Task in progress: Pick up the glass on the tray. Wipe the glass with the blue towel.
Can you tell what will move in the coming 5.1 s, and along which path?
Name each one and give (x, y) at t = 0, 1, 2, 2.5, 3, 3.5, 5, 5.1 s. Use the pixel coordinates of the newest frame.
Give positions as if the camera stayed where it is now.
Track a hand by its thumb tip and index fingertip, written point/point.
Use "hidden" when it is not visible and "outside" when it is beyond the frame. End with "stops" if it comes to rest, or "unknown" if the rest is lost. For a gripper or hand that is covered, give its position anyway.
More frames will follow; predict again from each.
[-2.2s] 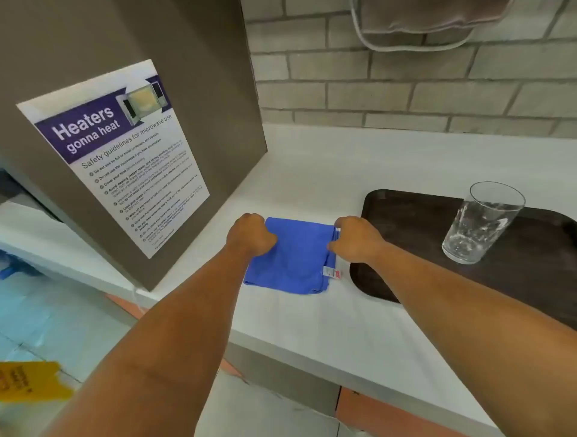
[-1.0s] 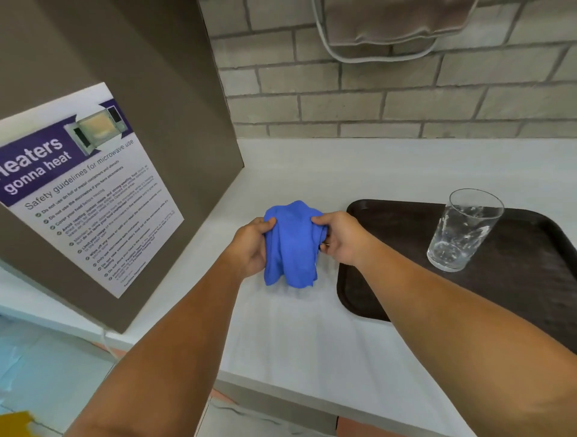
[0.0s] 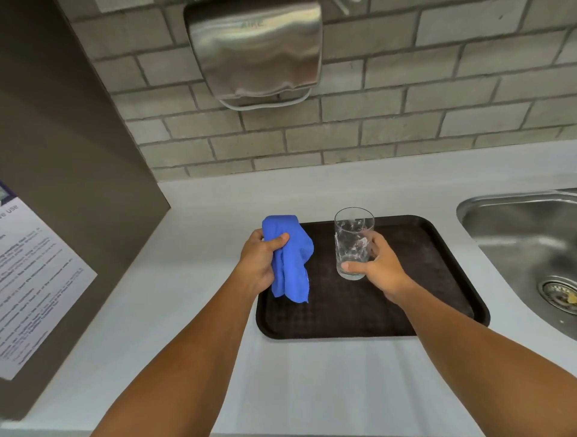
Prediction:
blue towel: (290, 256) (276, 178) (284, 163) (290, 159) (285, 176) (291, 121) (286, 181) (297, 130)
clear drinking glass: (353, 243) (319, 181) (309, 169) (311, 168) (316, 177) (324, 169) (308, 175) (317, 183)
left hand: (289, 237)/(284, 231) (275, 153)/(263, 144) (293, 129)/(299, 132) (293, 127)/(302, 125) (278, 122)/(295, 149) (302, 127)/(310, 152) (272, 142)/(291, 158) (306, 144)/(315, 149)
right hand: (341, 269)/(354, 236) (319, 168)/(304, 179) (319, 134)/(295, 153) (322, 130)/(285, 147) (337, 143)/(283, 158) (340, 134)/(289, 153) (323, 141)/(291, 164) (320, 141)/(292, 161)

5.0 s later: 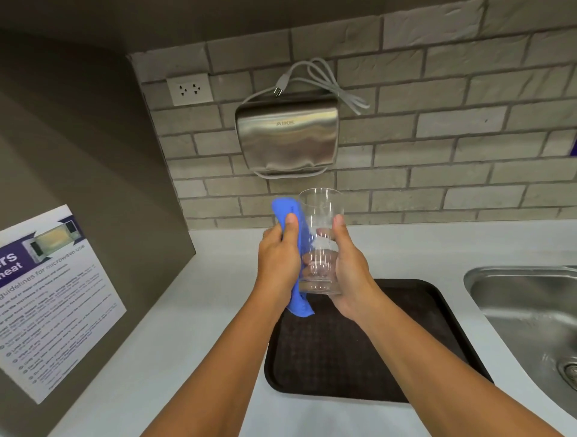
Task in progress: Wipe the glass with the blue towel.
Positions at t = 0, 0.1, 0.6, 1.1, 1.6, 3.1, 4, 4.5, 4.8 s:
blue towel: (302, 245) (313, 208) (302, 256) (288, 215) (294, 214) (304, 244) (306, 257) (307, 267) (294, 229)
clear drinking glass: (320, 241) (327, 248) (323, 241) (317, 243) (318, 243) (326, 250) (325, 252) stops
left hand: (293, 214)/(307, 227) (319, 219)/(326, 223) (291, 219)/(308, 231) (298, 221)/(307, 235) (305, 220)/(312, 224) (298, 227)/(308, 241) (297, 232)/(311, 240) (292, 233)/(306, 240) (302, 232)/(314, 246)
right hand: (333, 216)/(307, 231) (331, 216)/(308, 228) (343, 217)/(306, 234) (321, 220)/(307, 242) (312, 218)/(306, 239) (336, 228)/(324, 250) (325, 233)/(311, 255) (334, 233)/(321, 255) (322, 238)/(319, 255)

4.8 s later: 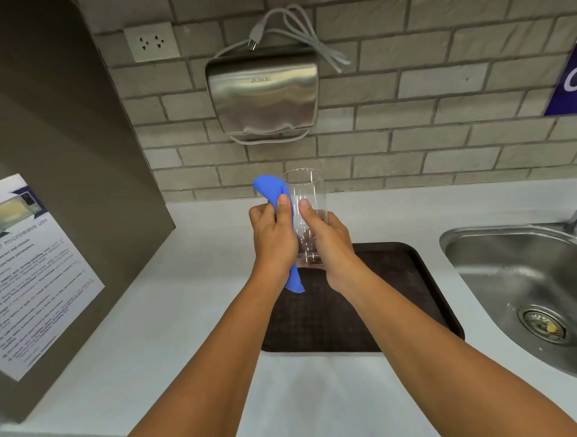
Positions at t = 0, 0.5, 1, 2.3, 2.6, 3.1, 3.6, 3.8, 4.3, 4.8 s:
blue towel: (273, 191) (288, 226) (290, 218) (293, 240) (286, 233) (286, 185) (289, 227) (267, 197) (275, 191) (280, 188)
right hand: (303, 199)/(301, 218) (301, 199)/(294, 212) (314, 194)/(291, 209) (320, 203)/(295, 221) (311, 205)/(301, 218) (298, 204)/(290, 223) (315, 202)/(289, 215) (313, 206)/(296, 220) (296, 205)/(295, 221) (304, 207)/(286, 220)

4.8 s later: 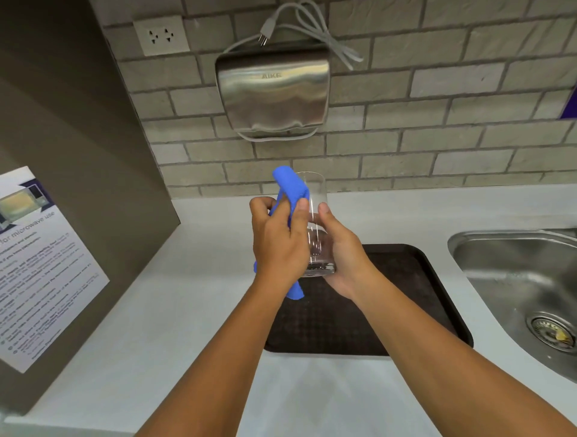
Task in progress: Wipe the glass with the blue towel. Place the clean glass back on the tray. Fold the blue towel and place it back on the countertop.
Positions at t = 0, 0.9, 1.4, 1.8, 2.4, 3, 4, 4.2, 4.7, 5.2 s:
blue towel: (290, 187) (269, 277) (282, 286) (283, 288) (281, 286) (255, 288) (205, 321) (205, 321) (207, 317) (213, 318)
clear drinking glass: (315, 224) (339, 265) (344, 266) (348, 269) stops
left hand: (301, 200)/(304, 218) (250, 249)/(267, 254) (266, 261)/(280, 258) (268, 262)/(281, 259) (266, 260)/(280, 257) (240, 262)/(262, 263) (184, 303)/(180, 286) (186, 305)/(185, 289) (185, 301)/(187, 285) (205, 299)/(197, 279)
right hand: (313, 207)/(294, 220) (324, 279)/(339, 254) (328, 281)/(345, 254) (332, 285)/(350, 256) (335, 294)/(350, 262) (264, 262)/(256, 271) (241, 288)/(238, 295) (233, 301)/(242, 279) (220, 342)/(238, 289) (223, 329)/(235, 281)

